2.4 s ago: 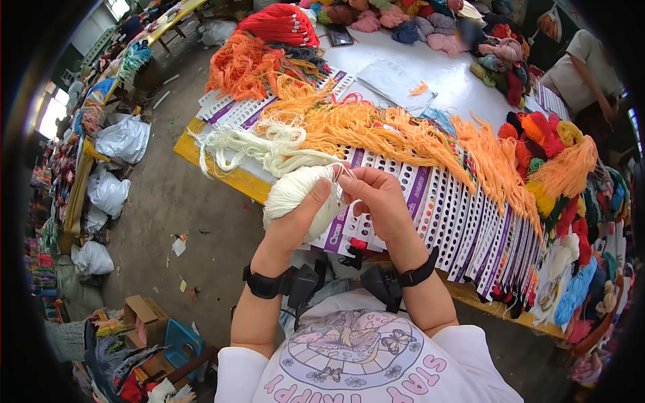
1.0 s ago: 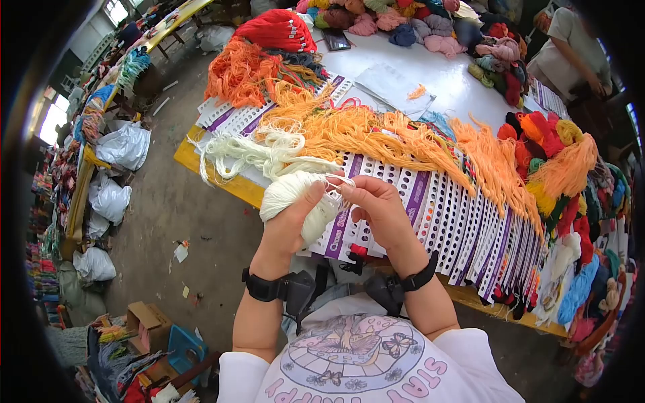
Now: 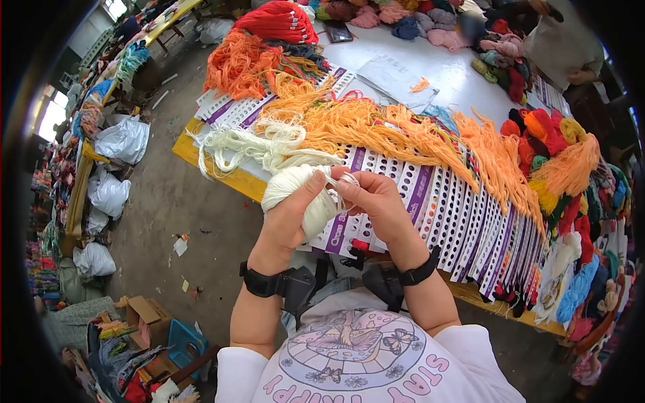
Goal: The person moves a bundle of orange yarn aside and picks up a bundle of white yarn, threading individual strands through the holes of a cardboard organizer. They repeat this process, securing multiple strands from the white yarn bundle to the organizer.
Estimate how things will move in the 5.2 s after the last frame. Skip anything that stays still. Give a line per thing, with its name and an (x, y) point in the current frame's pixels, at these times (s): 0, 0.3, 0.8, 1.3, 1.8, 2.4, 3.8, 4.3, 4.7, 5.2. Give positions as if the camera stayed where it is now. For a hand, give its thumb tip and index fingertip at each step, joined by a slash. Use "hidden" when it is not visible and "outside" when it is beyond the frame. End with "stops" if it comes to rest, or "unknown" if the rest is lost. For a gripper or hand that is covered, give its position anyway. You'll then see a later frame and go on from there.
large white yarn bundle: (295, 193) (293, 190) (294, 186) (293, 185) (290, 186) (286, 186) (289, 187) (286, 185) (285, 185) (246, 208)
left hand: (320, 170)/(336, 167) (324, 174)/(329, 167) (324, 170)/(330, 165) (322, 169)/(331, 165) (305, 160)/(332, 159) (314, 165)/(324, 160) (313, 162)/(329, 160) (318, 171)/(325, 162) (312, 168)/(320, 160) (176, 193)/(182, 178)
right hand: (343, 182)/(334, 185) (345, 181)/(340, 186) (348, 175)/(342, 182) (347, 173)/(340, 177) (328, 174)/(327, 180) (335, 177)/(329, 173) (328, 175)/(323, 169) (335, 174)/(331, 170) (342, 170)/(335, 169) (478, 137)/(469, 134)

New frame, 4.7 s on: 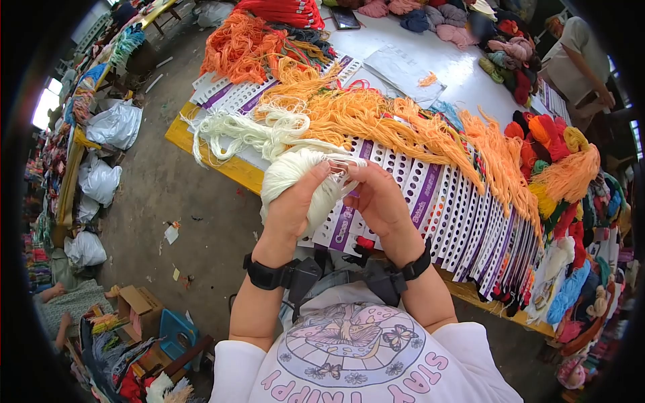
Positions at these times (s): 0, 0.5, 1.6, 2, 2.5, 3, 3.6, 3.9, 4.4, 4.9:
large white yarn bundle: (292, 179) (244, 200) (311, 154) (311, 159) (311, 158) (311, 160) (301, 156) (297, 151) (297, 159) (300, 152)
thin bunch of white yarn strands: hidden (399, 168) (438, 143) (438, 145) (436, 146) (433, 148) (429, 145) (428, 143) stops
white and purple cardboard organizer: (350, 198) (350, 198) (356, 187) (353, 194) (354, 194) (353, 196) (351, 194) (351, 194) (354, 185) (354, 189)
left hand: (323, 163)/(331, 154) (169, 183)/(176, 167) (377, 143)/(377, 146) (370, 148)/(371, 156) (370, 145)/(372, 150) (369, 150)/(368, 156) (351, 147)/(348, 146) (341, 130)/(348, 140) (350, 139)/(358, 145) (351, 131)/(357, 135)
right hand: (354, 166)/(346, 164) (501, 146)/(495, 142) (384, 148)/(386, 145) (390, 148)/(394, 153) (384, 146)/(392, 150) (390, 144)/(391, 152) (390, 144)/(386, 149) (379, 148)/(381, 145) (390, 128)/(389, 135) (382, 132)/(386, 137)

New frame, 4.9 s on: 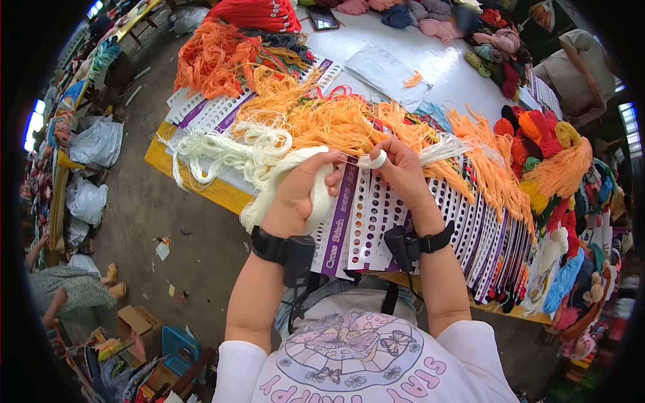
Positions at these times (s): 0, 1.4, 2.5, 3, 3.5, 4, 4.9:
large white yarn bundle: (282, 179) (274, 184) (269, 169) (274, 211) (275, 215) (275, 210) (280, 208)
thin bunch of white yarn strands: (419, 156) (352, 156) (326, 158) (299, 162) stops
left hand: (336, 153)/(342, 156) (269, 131)/(279, 121) (311, 159)/(304, 147) (292, 180)/(322, 166) (287, 180)/(318, 171) (289, 176)/(321, 168) (297, 178)/(326, 168)
right hand: (369, 151)/(372, 155) (377, 156)/(378, 148) (356, 170)/(359, 158) (319, 204)/(316, 198) (344, 189)/(335, 192) (339, 186)/(331, 189) (338, 181)/(330, 182)

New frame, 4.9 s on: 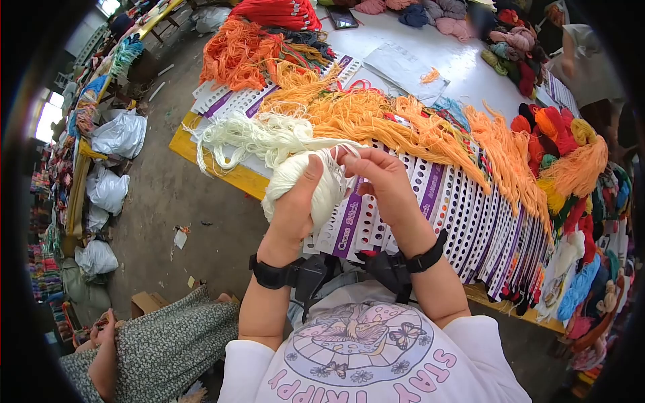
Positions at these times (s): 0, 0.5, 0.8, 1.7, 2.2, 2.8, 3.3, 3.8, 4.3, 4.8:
left hand: (313, 153)/(341, 148) (311, 151)/(338, 149) (322, 156)/(336, 150) (313, 154)/(336, 151) (320, 158)/(338, 153) (309, 151)/(335, 152) (322, 159)/(346, 154) (302, 153)/(333, 153) (313, 161)/(337, 158) (326, 166)/(335, 159)
right hand: (352, 158)/(344, 161) (355, 164)/(345, 166) (357, 164)/(348, 168) (358, 164)/(353, 166) (348, 173)/(342, 167) (356, 164)/(346, 168) (342, 172)/(339, 169) (359, 163)/(352, 174) (347, 171)/(336, 167) (342, 175)/(337, 174)

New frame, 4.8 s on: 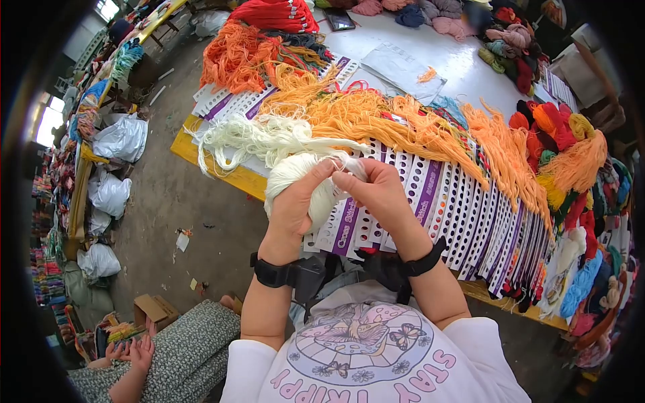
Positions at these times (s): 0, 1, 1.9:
large white yarn bundle: (296, 181) (285, 182) (213, 205)
left hand: (323, 163)/(333, 157) (312, 167)/(322, 158) (156, 183)/(174, 187)
right hand: (340, 172)/(335, 171) (338, 166)/(331, 169) (566, 149)/(562, 141)

